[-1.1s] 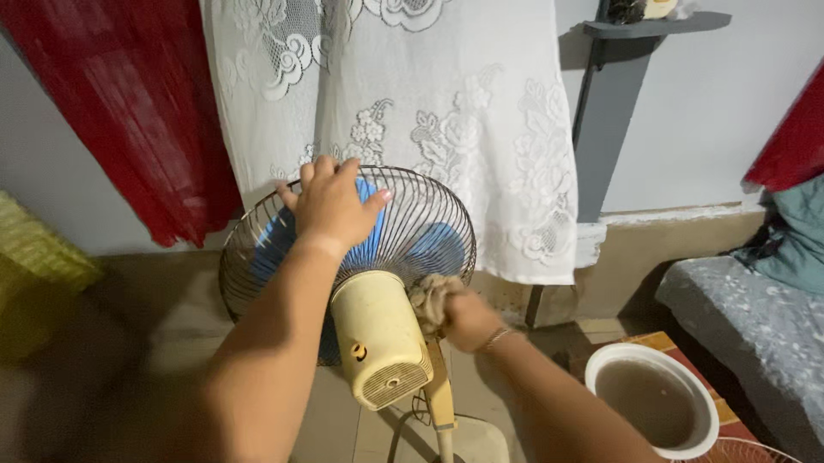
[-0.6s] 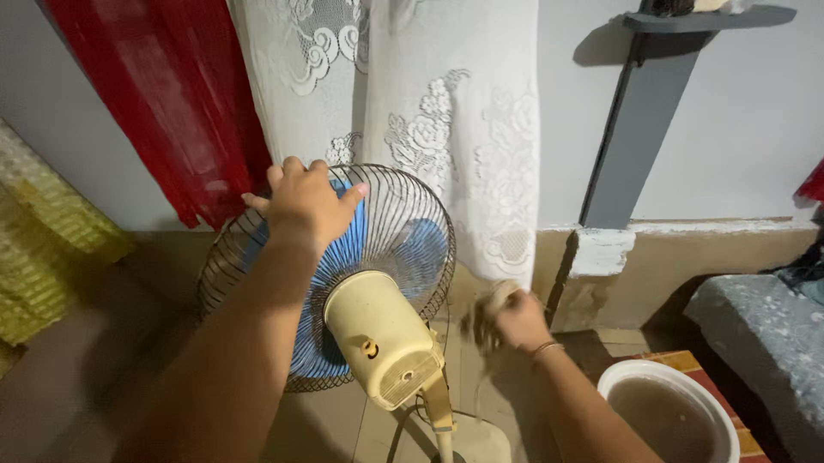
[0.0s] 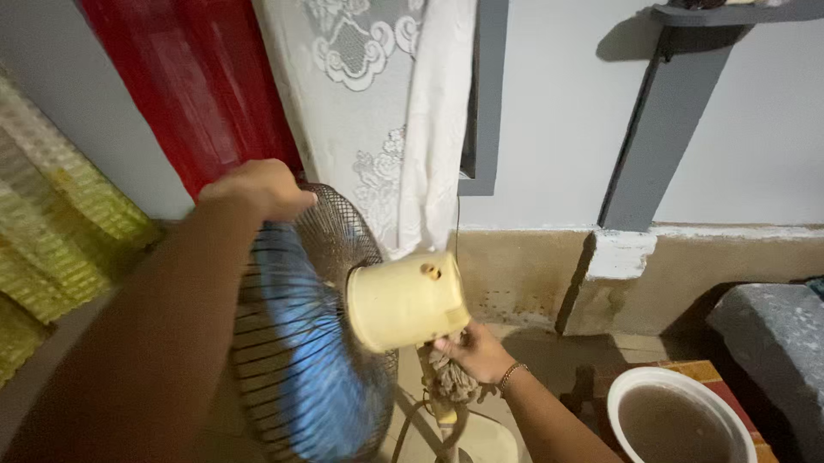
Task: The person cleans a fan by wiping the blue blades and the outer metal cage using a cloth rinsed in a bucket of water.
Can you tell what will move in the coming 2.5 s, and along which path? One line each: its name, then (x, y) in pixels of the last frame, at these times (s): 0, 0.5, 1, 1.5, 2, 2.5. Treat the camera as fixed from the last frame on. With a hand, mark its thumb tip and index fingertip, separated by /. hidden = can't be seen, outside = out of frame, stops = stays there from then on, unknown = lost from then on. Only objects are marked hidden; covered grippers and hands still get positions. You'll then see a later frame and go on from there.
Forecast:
cream pedestal fan with blue blades: (358, 313) (384, 309) (358, 319) (340, 313) (360, 311) (370, 299)
beige cleaning cloth: (449, 373) (447, 347) (468, 444) (561, 387) (526, 412) (449, 373)
left hand: (309, 196)/(280, 196) (318, 193)/(280, 172) (265, 212)/(275, 183) (231, 238)/(240, 212) (231, 253)/(242, 229) (249, 255)/(258, 231)
right hand: (435, 345)/(441, 319) (428, 340)/(433, 335) (454, 419)/(455, 400) (564, 359)/(568, 369) (515, 369)/(527, 368) (450, 321)/(453, 320)

